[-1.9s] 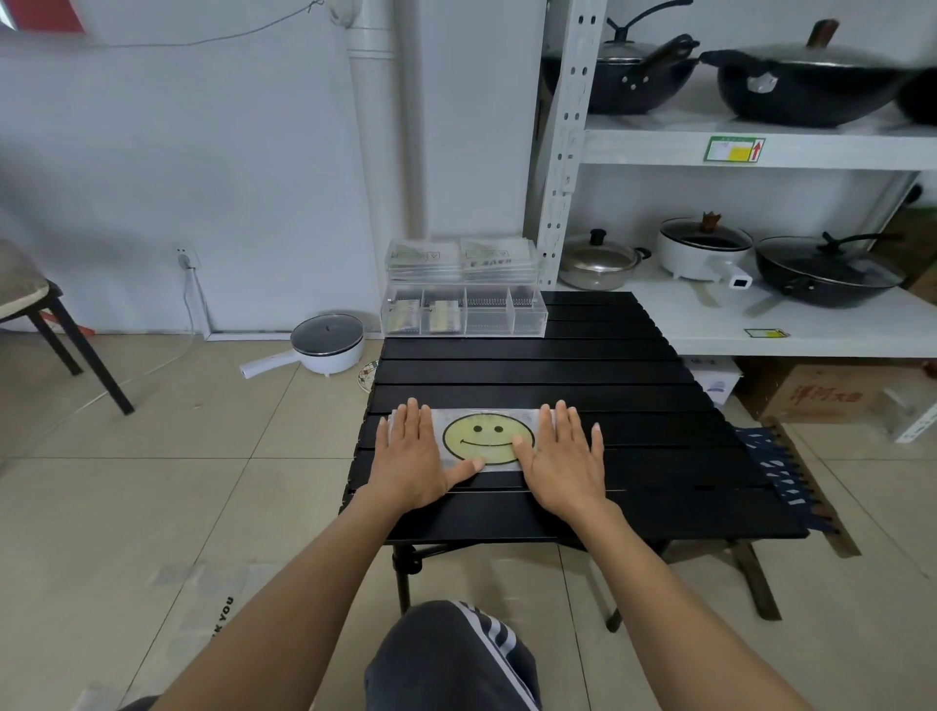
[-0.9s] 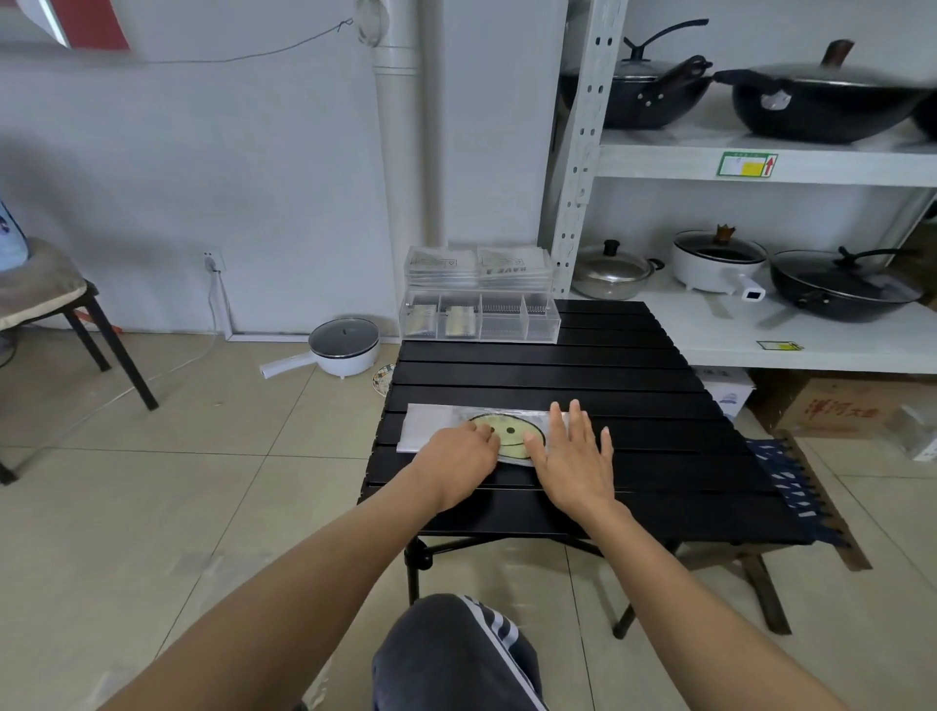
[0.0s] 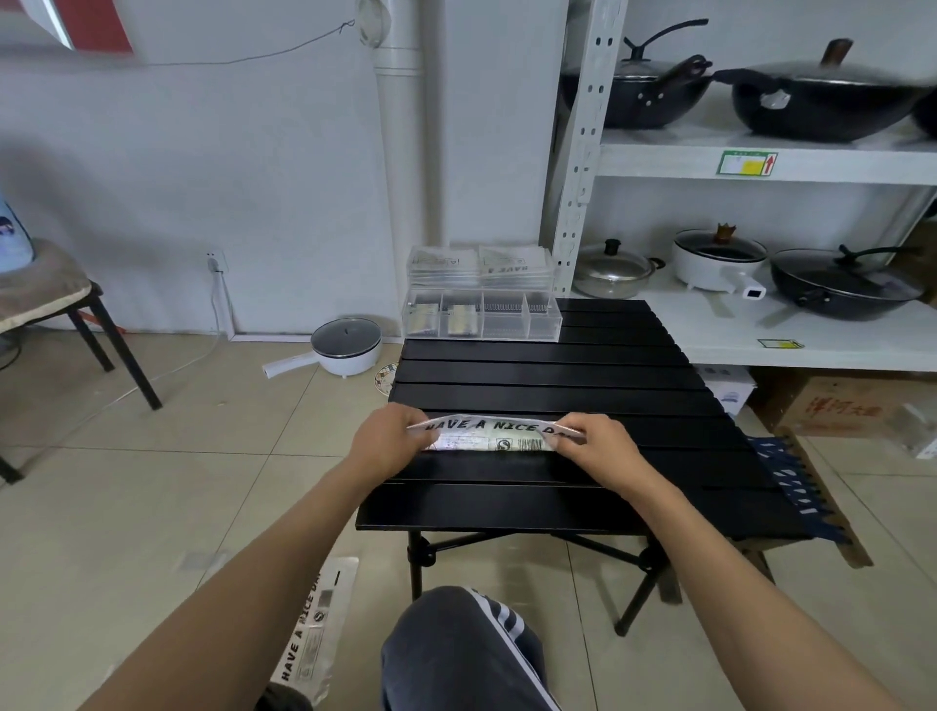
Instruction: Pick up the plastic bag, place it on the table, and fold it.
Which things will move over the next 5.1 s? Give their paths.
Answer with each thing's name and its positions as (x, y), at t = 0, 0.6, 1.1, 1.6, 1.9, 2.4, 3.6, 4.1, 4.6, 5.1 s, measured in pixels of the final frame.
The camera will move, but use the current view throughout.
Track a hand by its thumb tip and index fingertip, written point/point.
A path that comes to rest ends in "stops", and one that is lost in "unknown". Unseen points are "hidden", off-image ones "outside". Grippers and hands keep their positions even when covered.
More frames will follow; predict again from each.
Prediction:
white smiley-face plastic bag: (495, 434) (494, 449) (497, 452) (499, 452) (503, 453) (504, 451) (515, 394) (495, 425) stops
left hand: (435, 429)/(428, 441) (422, 448)/(418, 458) (416, 440)/(402, 415) (416, 438)/(401, 425) (423, 462)/(437, 432) (465, 447)/(454, 432) (488, 406)/(497, 392) (484, 452)/(485, 409) (486, 482)/(484, 477) (491, 463)/(482, 465)
right hand: (546, 439)/(549, 445) (561, 447)/(564, 447) (563, 449)/(575, 434) (579, 444)/(584, 427) (575, 451)/(576, 423) (552, 457)/(546, 442) (571, 449)/(560, 423) (510, 488)/(506, 466) (498, 478)/(493, 462) (509, 454)/(516, 458)

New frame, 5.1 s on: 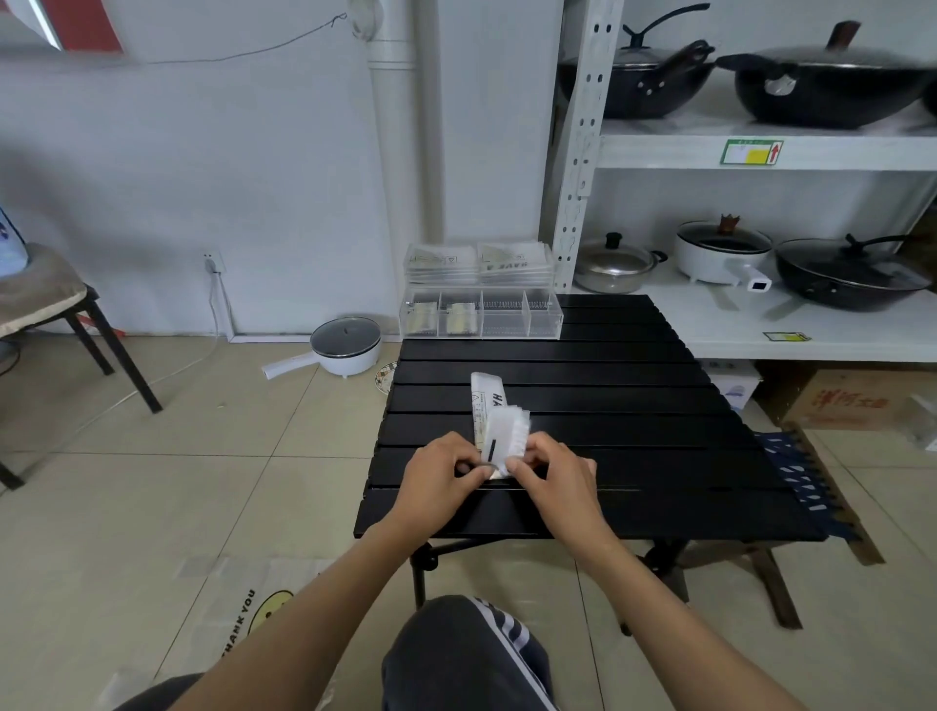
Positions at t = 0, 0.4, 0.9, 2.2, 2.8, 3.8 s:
white smiley-face plastic bag: (499, 428) (494, 426) (490, 428) (490, 405) (479, 402) (477, 401)
left hand: (491, 466)/(483, 469) (485, 452)/(473, 466) (488, 458)/(485, 413) (480, 423)/(475, 412) (463, 405)/(456, 381) (464, 412)/(474, 391)
right hand: (509, 457)/(518, 461) (507, 448)/(509, 438) (505, 454)/(524, 403) (505, 408)/(499, 414) (498, 405)/(498, 403) (503, 417)/(489, 395)

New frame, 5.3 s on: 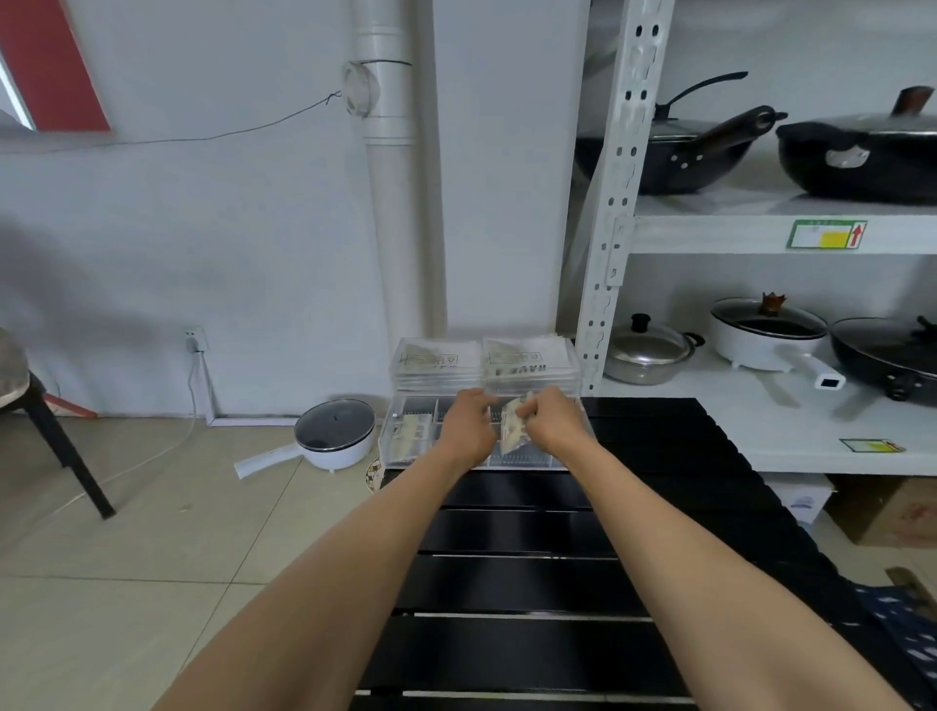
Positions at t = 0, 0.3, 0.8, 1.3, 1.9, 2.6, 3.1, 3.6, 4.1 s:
white smiley-face plastic bag: (514, 427) (511, 437) (506, 446) (516, 440) stops
left hand: (482, 426)/(501, 400) (470, 426)/(488, 404) (440, 435)/(462, 417) (333, 501)/(351, 465) outside outside outside outside outside
right hand: (537, 421)/(520, 414) (528, 418)/(524, 422) (522, 428)/(514, 427) (375, 491)/(360, 484) outside outside outside outside outside

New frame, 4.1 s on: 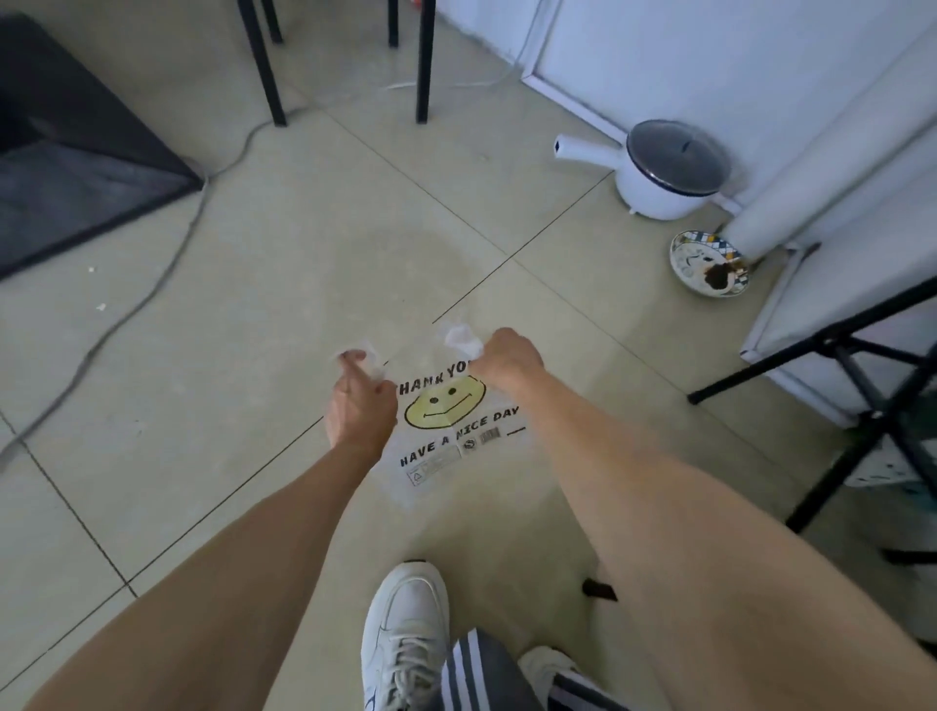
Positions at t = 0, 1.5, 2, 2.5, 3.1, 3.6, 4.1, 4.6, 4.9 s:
white smiley-face plastic bag: (445, 403) outside outside outside outside outside outside outside outside

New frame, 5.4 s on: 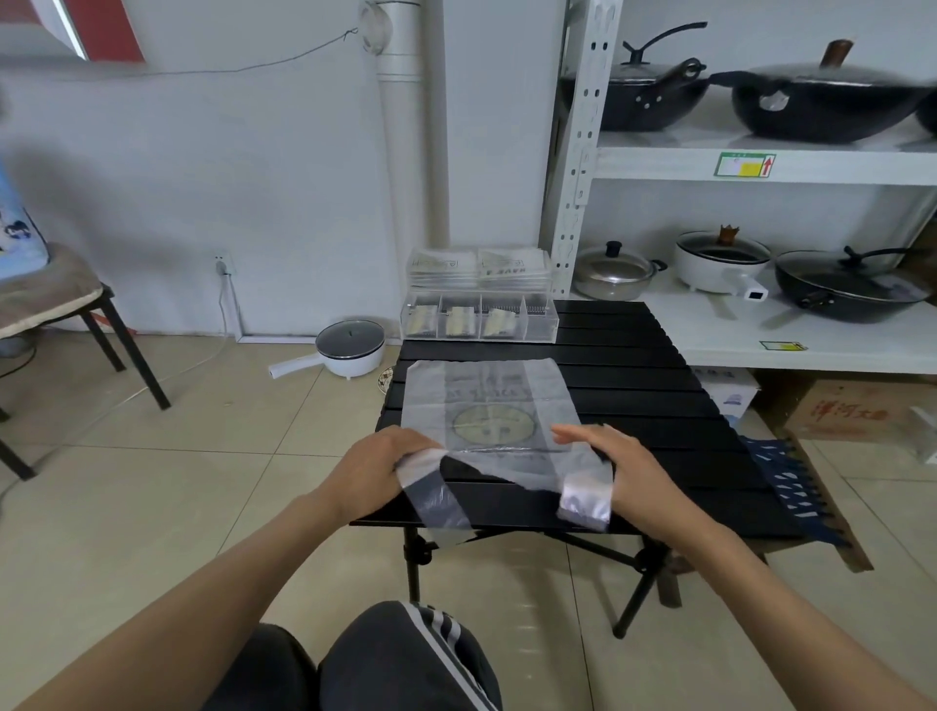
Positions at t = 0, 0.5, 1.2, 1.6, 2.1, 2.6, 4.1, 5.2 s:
left hand: (438, 460)/(443, 449) (412, 451)/(409, 459) (410, 449)/(409, 450) (441, 430)/(437, 407) (466, 442)/(451, 392) (453, 425)/(444, 389) (470, 480)/(472, 455) (397, 432)/(395, 441)
right hand: (558, 485)/(553, 432) (567, 448)/(565, 450) (563, 448)/(565, 446) (567, 423)/(556, 416) (568, 419)/(551, 384) (560, 419)/(544, 394) (505, 470)/(498, 472) (558, 437)/(556, 438)

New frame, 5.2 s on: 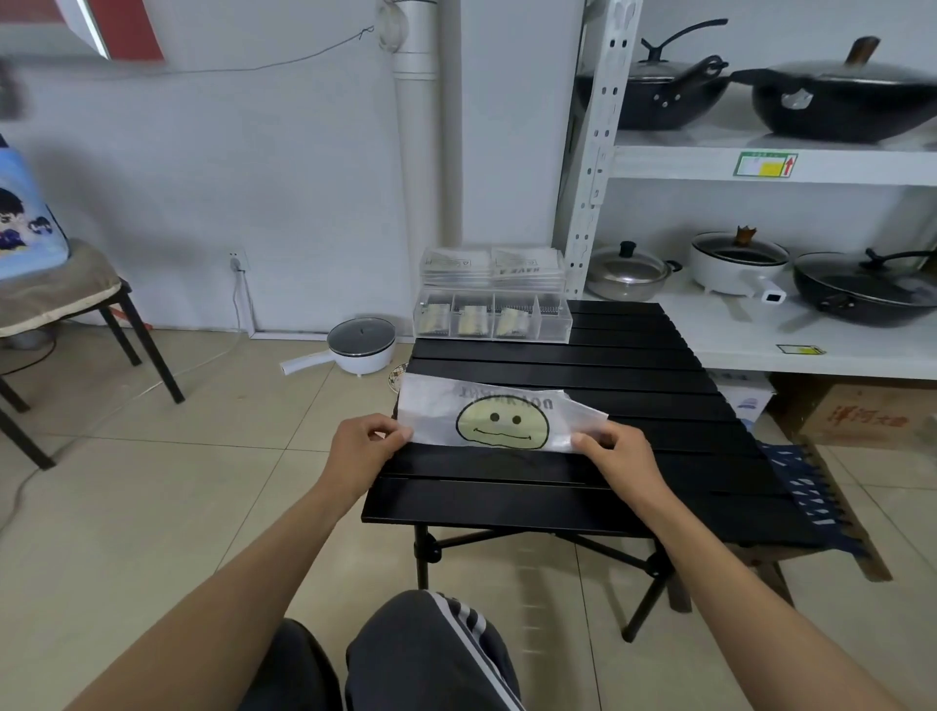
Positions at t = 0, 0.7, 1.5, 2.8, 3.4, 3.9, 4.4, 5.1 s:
white smiley-face plastic bag: (501, 419) (493, 426) (499, 433) (498, 430) (496, 432) (496, 430) (496, 430) (504, 447)
left hand: (410, 430)/(408, 438) (399, 421)/(404, 438) (422, 424)/(399, 400) (440, 433)/(433, 420) (464, 436)/(433, 400) (475, 448)/(457, 396) (483, 442)/(498, 420) (487, 463)/(496, 456)
right hand: (572, 438)/(569, 439) (593, 423)/(580, 430) (583, 429)/(596, 407) (586, 438)/(579, 399) (524, 438)/(536, 406) (524, 438)/(542, 405) (535, 434)/(542, 406) (536, 477)/(521, 453)

